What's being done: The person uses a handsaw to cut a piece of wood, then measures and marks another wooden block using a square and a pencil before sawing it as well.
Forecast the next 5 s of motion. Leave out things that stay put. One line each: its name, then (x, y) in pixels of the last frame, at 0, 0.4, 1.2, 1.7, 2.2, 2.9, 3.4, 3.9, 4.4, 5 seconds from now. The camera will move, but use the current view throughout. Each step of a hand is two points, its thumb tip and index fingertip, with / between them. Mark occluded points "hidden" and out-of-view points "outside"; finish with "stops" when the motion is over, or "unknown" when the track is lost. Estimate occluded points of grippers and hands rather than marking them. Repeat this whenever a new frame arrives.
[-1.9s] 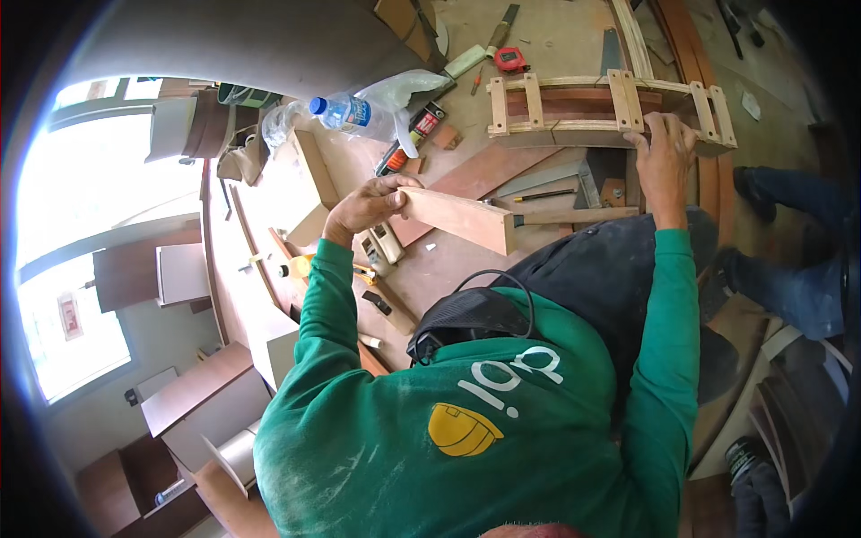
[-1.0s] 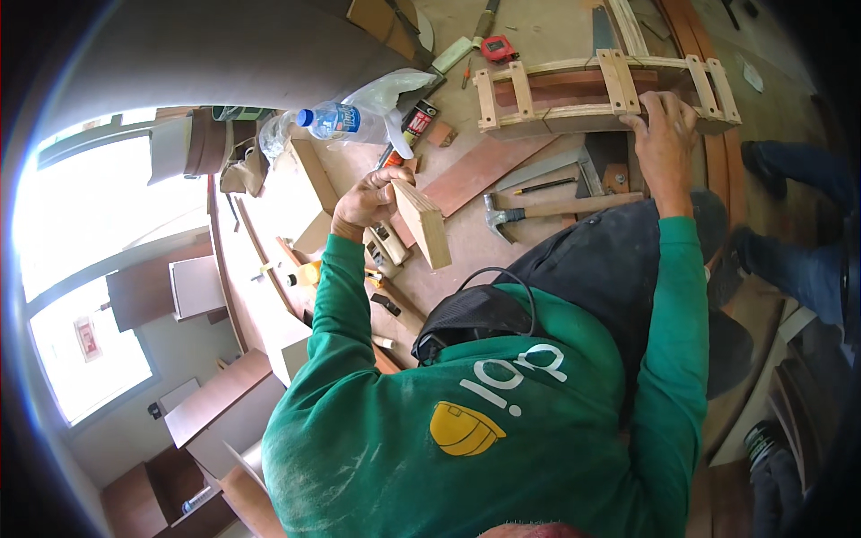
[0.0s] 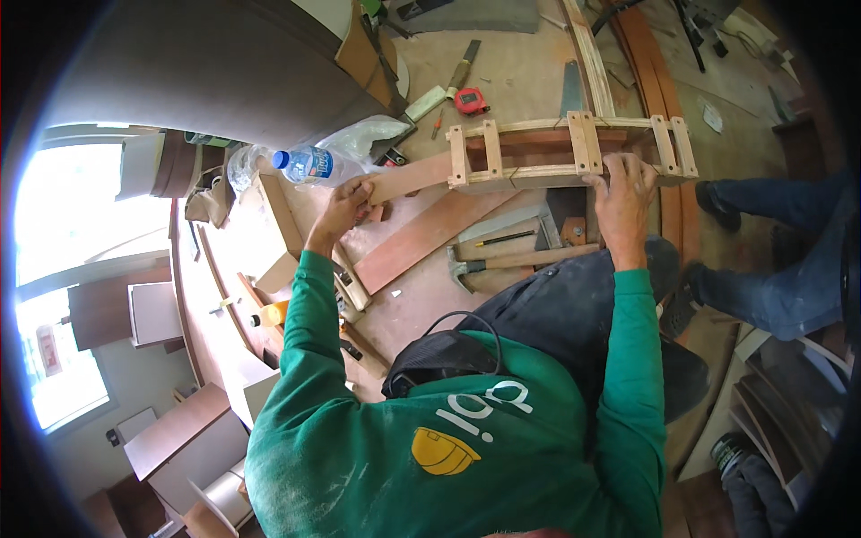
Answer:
short wooden block: (409, 179) (405, 172) (410, 175) (403, 162) (417, 155) (402, 169) (495, 152) (513, 143) (517, 143) (521, 150)
left hand: (370, 185)/(383, 183) (364, 168)/(376, 167) (372, 172)/(385, 175) (366, 159)/(378, 168) (384, 146)/(393, 155) (360, 171)/(361, 160) (440, 151)/(442, 144) (452, 156)/(455, 153) (456, 150)/(456, 140) (458, 153)/(457, 150)
right hand: (591, 175)/(605, 162) (592, 177)/(606, 161) (589, 188)/(605, 173) (586, 186)/(601, 171) (587, 184)/(593, 166) (588, 186)/(597, 169) (588, 189)/(601, 170) (622, 158)/(635, 156) (619, 151)/(615, 146) (617, 149)/(619, 153)

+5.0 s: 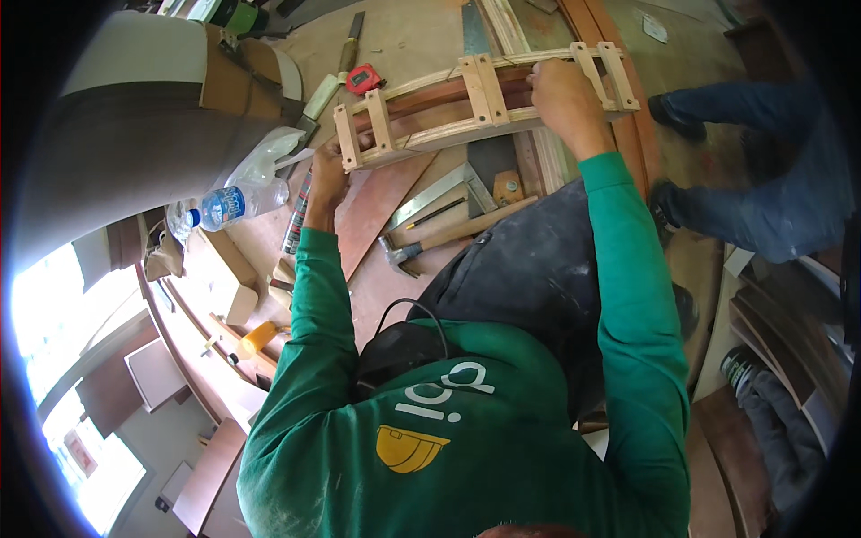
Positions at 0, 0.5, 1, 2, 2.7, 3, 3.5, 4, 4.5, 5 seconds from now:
short wooden block: (428, 114) (429, 113) (431, 113) (447, 105) (458, 87) (451, 85) (456, 73) (365, 51) (292, 42) (460, 22)
wooden miter box: (484, 104) (482, 101) (485, 101) (489, 101) (481, 99) (476, 93) (483, 86) (410, 48) (342, 57) (482, 40)
handsaw with wooden handle: (492, 144) (492, 144) (492, 144) (492, 144) (492, 144) (492, 144) (494, 146) (487, 134) (574, 45) (720, 241)
claw hammer: (448, 234) (448, 234) (448, 234) (448, 234) (448, 234) (448, 234) (448, 234) (449, 229) (438, 225) (439, 204)
metal try square: (444, 184) (444, 184) (444, 184) (444, 184) (444, 184) (444, 184) (444, 184) (444, 194) (427, 197) (432, 183)
black pencil: (436, 213) (436, 213) (436, 213) (436, 213) (436, 213) (436, 213) (436, 213) (432, 219) (443, 230) (443, 230)
left hand: (364, 137)/(366, 133) (370, 139)/(371, 129) (375, 145)/(377, 132) (391, 108)/(367, 84) (446, 114)/(425, 82) (447, 107)/(423, 76) (450, 104)/(429, 76) (360, 89)/(338, 83) (276, 87)/(255, 69) (444, 39)/(447, 1)
right hand: (537, 84)/(541, 86) (540, 80)/(540, 80) (539, 76)/(545, 79) (550, 77)/(554, 80) (633, 229)/(635, 213) (646, 228)/(654, 208) (503, 167)/(516, 157) (499, 185)/(513, 176) (592, 66)/(594, 70) (662, 319)/(656, 311)

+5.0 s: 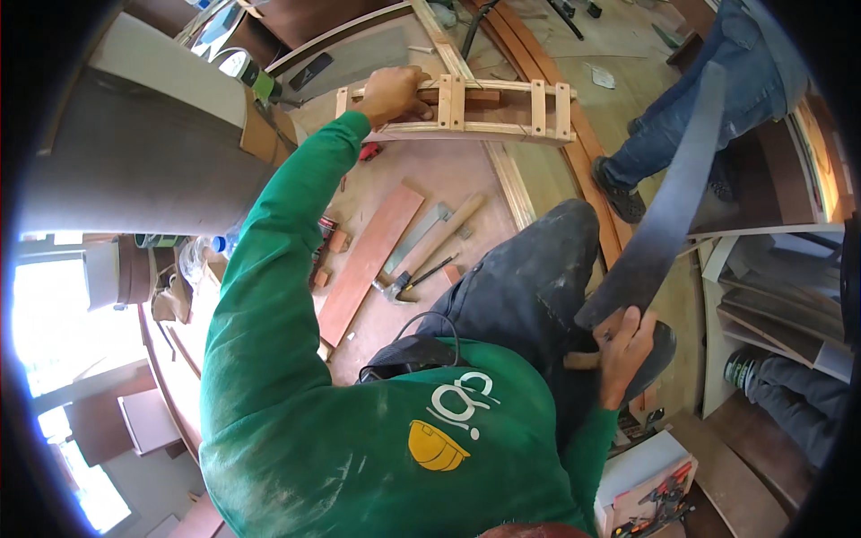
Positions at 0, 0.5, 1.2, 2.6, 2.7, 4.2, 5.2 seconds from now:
handsaw with wooden handle: (666, 222) (567, 222) (596, 158) (567, 165) (566, 168) (579, 149) (563, 161)
left hand: (426, 112)/(427, 80) (436, 102)/(437, 75) (439, 96)/(436, 68) (422, 100)/(424, 83) (419, 101)/(422, 84) (423, 97)/(423, 77) (427, 93)/(428, 77)
right hand: (636, 307)/(631, 306) (561, 337)/(567, 333) (628, 270)/(644, 247) (645, 273)/(647, 237) (643, 277)/(645, 241) (648, 270)/(656, 243) (610, 246)/(617, 217)

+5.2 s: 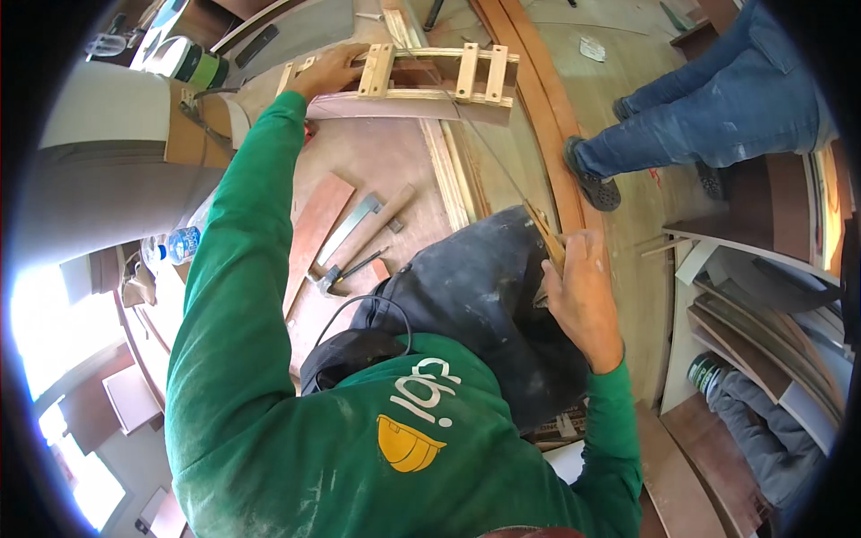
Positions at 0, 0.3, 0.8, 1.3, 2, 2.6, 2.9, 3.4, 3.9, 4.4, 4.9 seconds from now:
short wooden block: (377, 66) (371, 68) (371, 72) (354, 45) (352, 57) (350, 68) (332, 70) (342, 68) (337, 71) (331, 71) (338, 72)
wooden miter box: (397, 83) (389, 83) (390, 86) (373, 59) (381, 74) (363, 83) (347, 86) (357, 84) (354, 87) (348, 86) (357, 88)
handsaw with wooden handle: (498, 161) (495, 165) (476, 133) (429, 79) (459, 77) (425, 91) (439, 111) (487, 169) (476, 153) (439, 112) (427, 96)
left hand: (367, 67)/(371, 47) (362, 65)/(364, 47) (364, 71)/(360, 51) (354, 41)/(356, 27) (368, 57)/(371, 40) (342, 64)/(342, 50) (326, 67)/(322, 52) (334, 66)/(330, 51) (330, 69)/(327, 52) (326, 66)/(322, 50) (337, 68)/(330, 56)
right hand: (549, 262)/(562, 229) (544, 281)/(558, 230) (522, 229)/(531, 188) (467, 153)/(476, 120) (519, 167)/(522, 147) (480, 172)/(487, 142) (484, 188)/(488, 155) (547, 277)/(554, 239) (541, 245)/(544, 209) (494, 193)/(497, 164) (480, 172)/(485, 140)

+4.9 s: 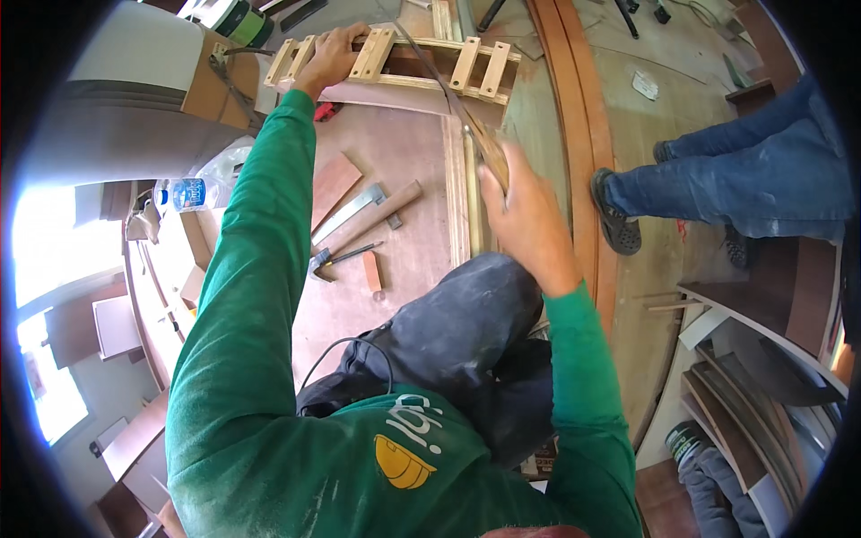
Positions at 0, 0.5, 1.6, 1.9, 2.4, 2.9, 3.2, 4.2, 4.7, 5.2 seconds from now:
handsaw with wooden handle: (448, 91) (486, 159) (470, 132) (468, 130) (499, 180) (506, 196) (444, 85) (469, 139) (496, 192) (499, 204)
right hand: (487, 183)/(501, 151) (533, 279)/(546, 234) (518, 242)/(530, 203) (517, 234)/(529, 193) (539, 285)/(552, 246) (550, 323)/(564, 281) (482, 167)/(492, 135) (511, 233)/(525, 195) (530, 290)/(544, 251) (533, 309)/(548, 268)

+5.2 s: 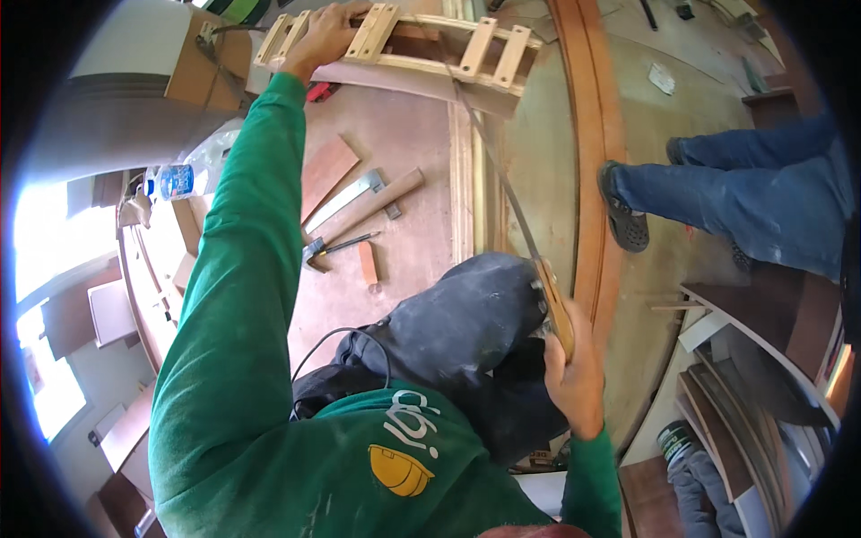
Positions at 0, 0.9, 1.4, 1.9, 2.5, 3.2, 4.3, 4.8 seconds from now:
handsaw with wooden handle: (511, 199) (453, 57) (459, 56) (452, 58) (456, 57) (475, 113) (471, 97) (453, 59)
right hand: (539, 316)/(558, 273) (485, 143)/(500, 111) (496, 155)/(512, 124) (497, 161)/(511, 129) (491, 153)/(504, 123) (520, 225)/(533, 189) (514, 206)/(529, 174) (492, 147)/(505, 121)

